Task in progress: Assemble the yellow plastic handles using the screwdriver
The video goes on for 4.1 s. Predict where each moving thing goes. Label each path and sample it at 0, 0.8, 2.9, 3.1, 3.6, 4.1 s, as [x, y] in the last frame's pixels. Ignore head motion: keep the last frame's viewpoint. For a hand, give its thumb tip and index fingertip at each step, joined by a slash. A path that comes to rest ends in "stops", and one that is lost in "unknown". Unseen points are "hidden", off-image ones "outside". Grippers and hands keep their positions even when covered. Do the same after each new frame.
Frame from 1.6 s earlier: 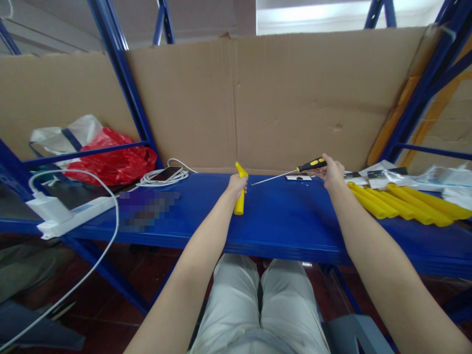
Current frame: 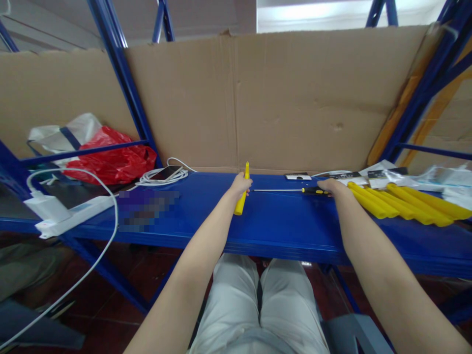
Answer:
yellow T-shaped plastic handle: [243, 192] [262, 184] [268, 185] stops
left hand: [251, 182]/[249, 175] [259, 193]/[268, 182] [263, 193]/[272, 185] stops
right hand: [317, 183]/[321, 188] [307, 184]/[301, 181] [294, 179]/[293, 181] [278, 179]/[279, 181] [276, 184]/[276, 186] [275, 183]/[275, 185]

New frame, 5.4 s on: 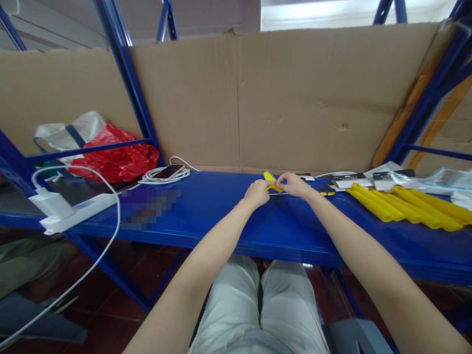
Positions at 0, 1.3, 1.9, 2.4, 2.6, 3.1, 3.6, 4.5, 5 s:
right hand: [277, 184]/[277, 187] [275, 181]/[274, 181] [279, 178]/[278, 178] [280, 179]/[277, 179] [285, 179]/[281, 183] [311, 185]/[307, 182] [308, 186]/[303, 181] [309, 187]/[305, 188] [309, 187]/[307, 188]

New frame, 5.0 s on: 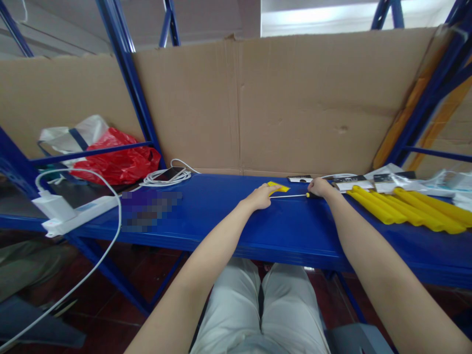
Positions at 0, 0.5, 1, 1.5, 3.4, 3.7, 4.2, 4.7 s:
yellow T-shaped plastic handle: [276, 188] [276, 188] [264, 194] [266, 196] [262, 194] [259, 193] [254, 193] [251, 193]
black and yellow screwdriver: [303, 196] [303, 196] [303, 196] [303, 196] [304, 196] [304, 196] [297, 176] [312, 167]
left hand: [268, 197]/[281, 187] [267, 197]/[281, 188] [271, 191]/[272, 172] [276, 189]/[275, 173] [269, 187]/[264, 173] [264, 187]/[258, 173] [258, 186]/[253, 174] [256, 186]/[250, 173]

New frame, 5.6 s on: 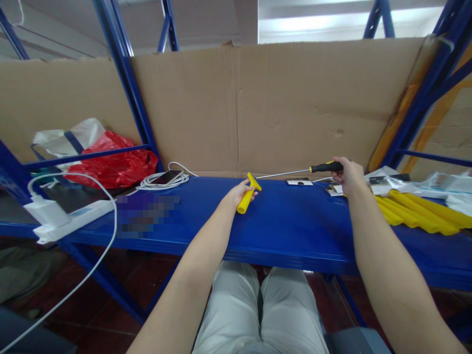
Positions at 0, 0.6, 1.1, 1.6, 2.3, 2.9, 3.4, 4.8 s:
right hand: [332, 158]/[337, 162] [332, 158]/[337, 162] [332, 157]/[338, 161] [333, 158]/[339, 162] [337, 153]/[334, 163] [336, 159]/[331, 165] [338, 150]/[332, 163] [337, 151]/[334, 161]

